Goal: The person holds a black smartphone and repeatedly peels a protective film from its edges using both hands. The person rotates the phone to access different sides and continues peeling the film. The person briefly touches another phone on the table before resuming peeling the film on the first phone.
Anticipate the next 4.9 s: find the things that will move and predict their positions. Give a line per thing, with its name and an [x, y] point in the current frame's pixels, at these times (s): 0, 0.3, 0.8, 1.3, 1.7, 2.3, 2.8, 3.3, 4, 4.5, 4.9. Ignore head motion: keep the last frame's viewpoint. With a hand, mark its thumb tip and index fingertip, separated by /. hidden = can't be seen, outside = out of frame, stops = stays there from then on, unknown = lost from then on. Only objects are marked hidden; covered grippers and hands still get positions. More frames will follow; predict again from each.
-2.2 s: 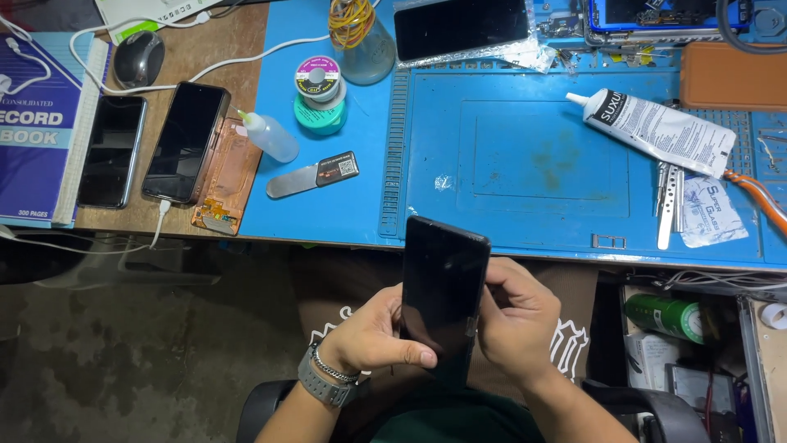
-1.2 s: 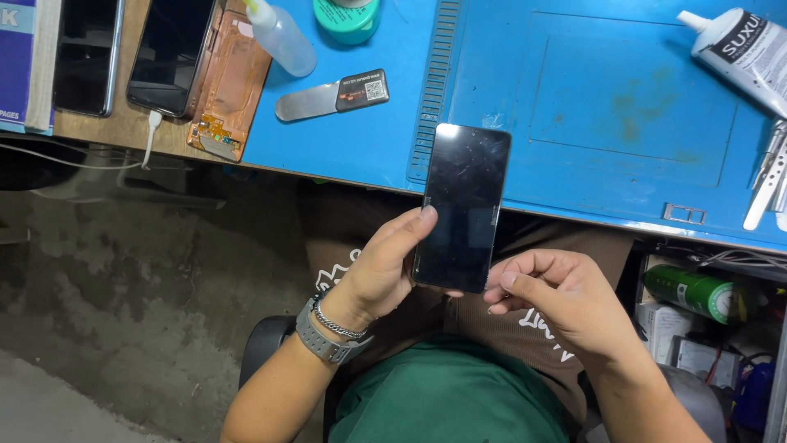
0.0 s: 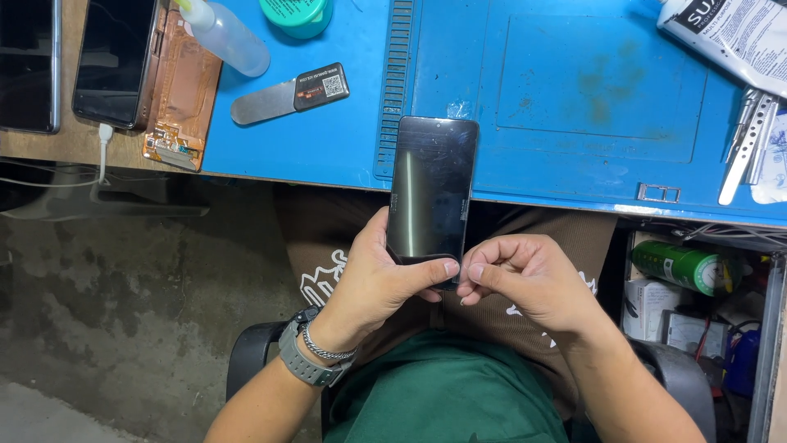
black smartphone: [432, 201] [431, 201] [431, 200] [431, 201] [430, 201] [420, 218] [380, 240] [341, 361] [333, 386] [332, 358] [386, 237]
small clear tape strip: [459, 274] [458, 274] [459, 274] [456, 273] [459, 274] [459, 295] [458, 312] [457, 333] [444, 354] [434, 345] hidden
left hand: [460, 265]/[430, 227] [463, 266]/[430, 227] [465, 273]/[437, 225] [453, 261]/[437, 227] [449, 257]/[443, 220] [437, 287]/[442, 234] [423, 320]/[424, 299] [372, 356]/[413, 338] [371, 369]/[413, 372] [352, 363]/[400, 356] [438, 297]/[437, 274]
right hand: [469, 270]/[471, 280] [468, 270]/[471, 279] [471, 269]/[471, 277] [469, 271]/[471, 276] [467, 271]/[469, 276] [464, 293]/[464, 296] [485, 248]/[497, 227] [457, 354]/[458, 345] [450, 369]/[445, 360] [441, 374]/[431, 330] [454, 297]/[448, 291]

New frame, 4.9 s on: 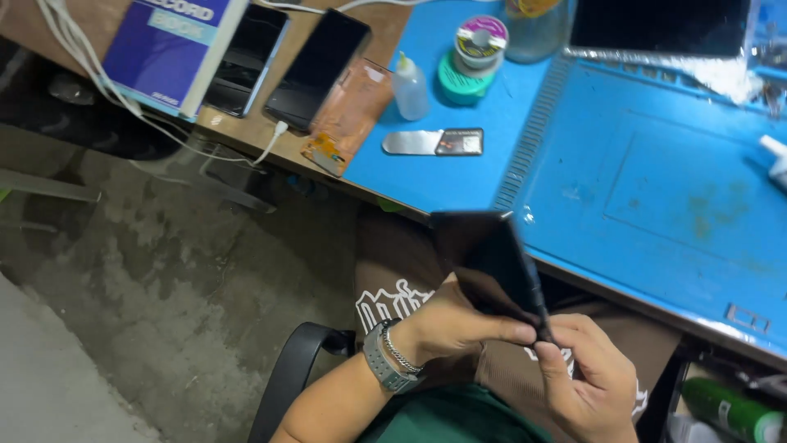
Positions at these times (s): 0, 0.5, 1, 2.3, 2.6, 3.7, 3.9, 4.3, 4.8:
black smartphone: [494, 273] [598, 199] [623, 170] [613, 171] [617, 171] [562, 241] [466, 314] [473, 349] [479, 341]
small clear tape strip: hidden hidden hidden hidden hidden [440, 259] [472, 235] [490, 276] [503, 281]
left hand: [534, 337]/[535, 318] [474, 272]/[473, 243] [381, 195]/[387, 197] [386, 206]/[389, 207] [390, 207]/[386, 214] [436, 272]/[443, 264] [465, 283]/[473, 250] [471, 334]/[496, 283] [494, 343]/[507, 285]
right hand: [544, 343]/[534, 338] [590, 275]/[590, 243] [612, 247]/[611, 199] [607, 250]/[612, 202] [604, 249]/[611, 198] [556, 313]/[559, 260] [481, 369]/[476, 336] [522, 319]/[516, 298] [511, 290]/[510, 290]

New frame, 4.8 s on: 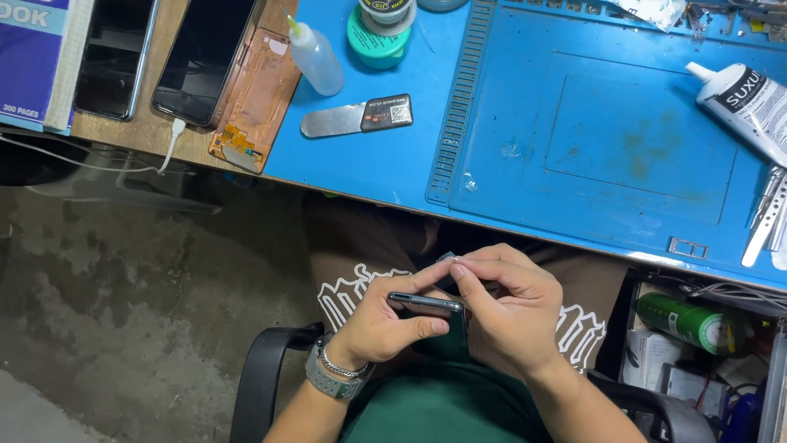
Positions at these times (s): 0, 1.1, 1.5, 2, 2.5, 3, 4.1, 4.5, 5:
black smartphone: [433, 325] [392, 351] [390, 346] [393, 325] [427, 364] [445, 211] [458, 213] stops
small clear tape strip: [448, 258] hidden hidden [449, 318] [444, 268] [518, 263] [475, 282] stops
left hand: [448, 324]/[453, 260] [370, 335]/[384, 311] [368, 330]/[380, 307] [370, 295]/[366, 279] [408, 404]/[418, 390] [447, 255]/[455, 229] [473, 266]/[457, 244] [481, 274]/[457, 247] [484, 274]/[459, 247]
right hand: [456, 267]/[454, 268] [461, 357]/[461, 354] [473, 353]/[465, 350] [433, 361]/[456, 319] [443, 330]/[451, 277] [532, 276]/[523, 270] [485, 280]/[485, 292] stops

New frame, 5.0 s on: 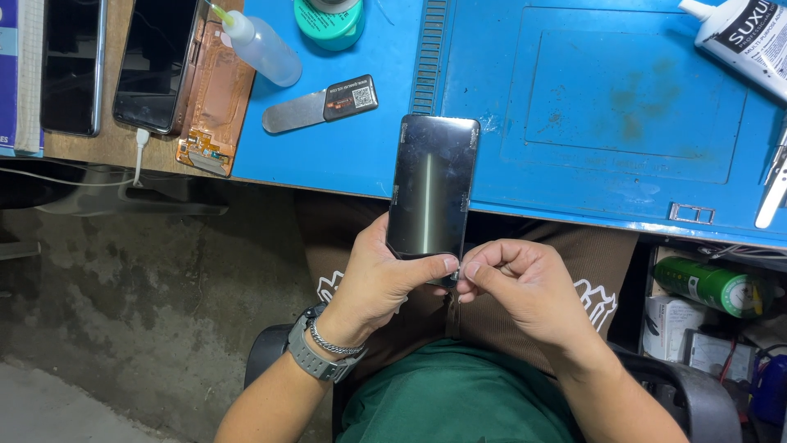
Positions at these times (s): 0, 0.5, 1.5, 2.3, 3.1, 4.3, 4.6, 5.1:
black smartphone: [433, 199] [432, 202] [434, 215] [382, 248] [331, 412] [540, 120] [585, 56] [601, 50]
small clear tape strip: [456, 274] [458, 277] [464, 297] hidden [453, 353] hidden hidden hidden
left hand: [463, 262]/[439, 234] [466, 274]/[439, 234] [447, 277]/[445, 232] [419, 312]/[433, 303] [370, 371]/[414, 382] [300, 192]/[268, 146] [177, 46]/[79, 8] [168, 110]/[68, 47]
right hand: [467, 268]/[467, 280] [467, 268]/[467, 277] [475, 291]/[474, 306] [480, 275]/[490, 236] [458, 359]/[455, 361] [526, 219]/[534, 157] [557, 150]/[567, 97] [566, 143]/[579, 100]

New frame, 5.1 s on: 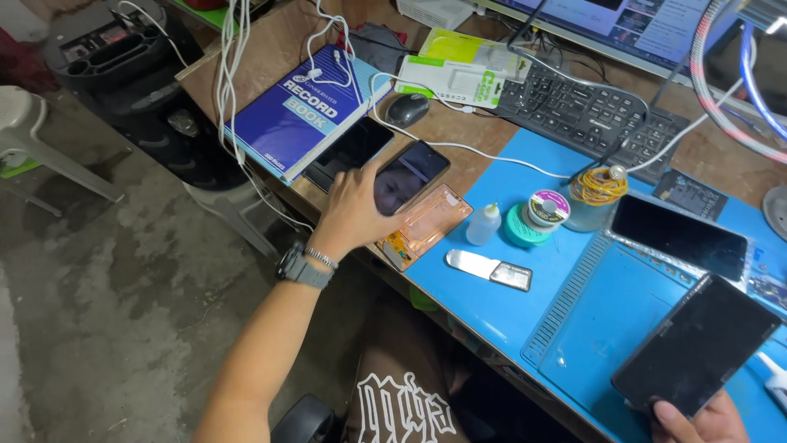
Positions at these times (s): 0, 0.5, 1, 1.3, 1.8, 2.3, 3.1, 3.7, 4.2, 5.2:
black smartphone: [697, 349] [691, 351] [687, 351] [685, 354] stops
left hand: [407, 219]/[381, 162] [407, 226]/[390, 173] [381, 228]/[370, 203] [380, 228]/[376, 208] [381, 228]/[384, 194] [382, 228]/[371, 197] [388, 225]/[388, 196] [389, 228]/[378, 195] [389, 230]/[367, 190] [387, 229]/[386, 204]

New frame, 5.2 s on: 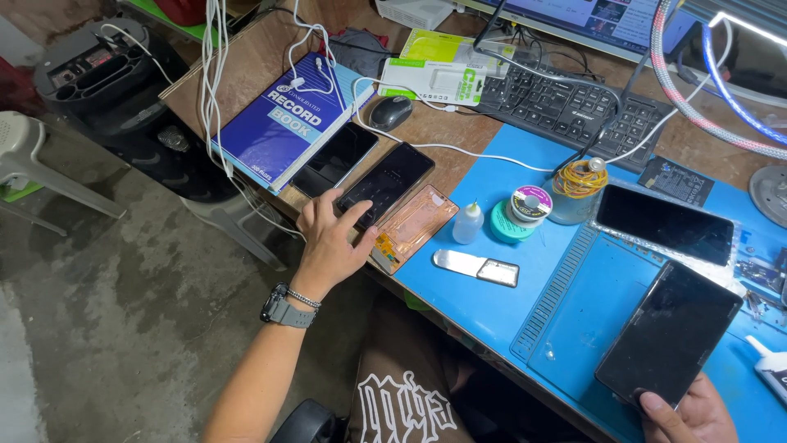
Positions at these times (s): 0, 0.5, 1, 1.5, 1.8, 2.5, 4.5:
left hand: [373, 232]/[371, 207] [373, 232]/[373, 199] [373, 235]/[358, 197] [375, 235]/[370, 187] [371, 234]/[373, 215] [372, 233]/[347, 187] outside

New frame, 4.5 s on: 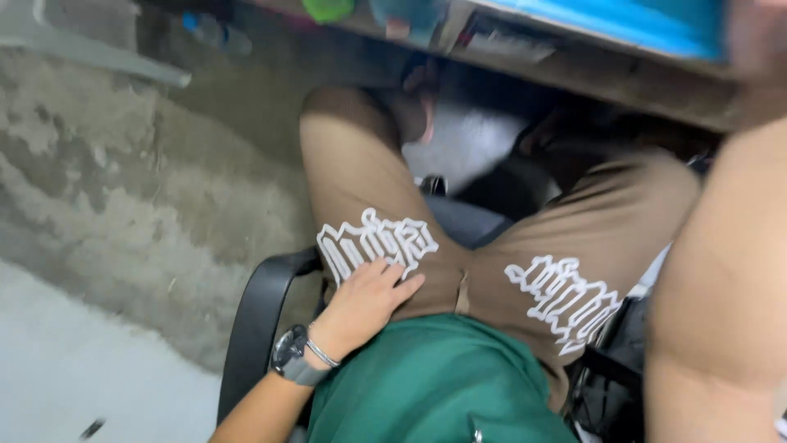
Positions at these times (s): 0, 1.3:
left hand: [399, 295]/[410, 290] outside/[784, 174]

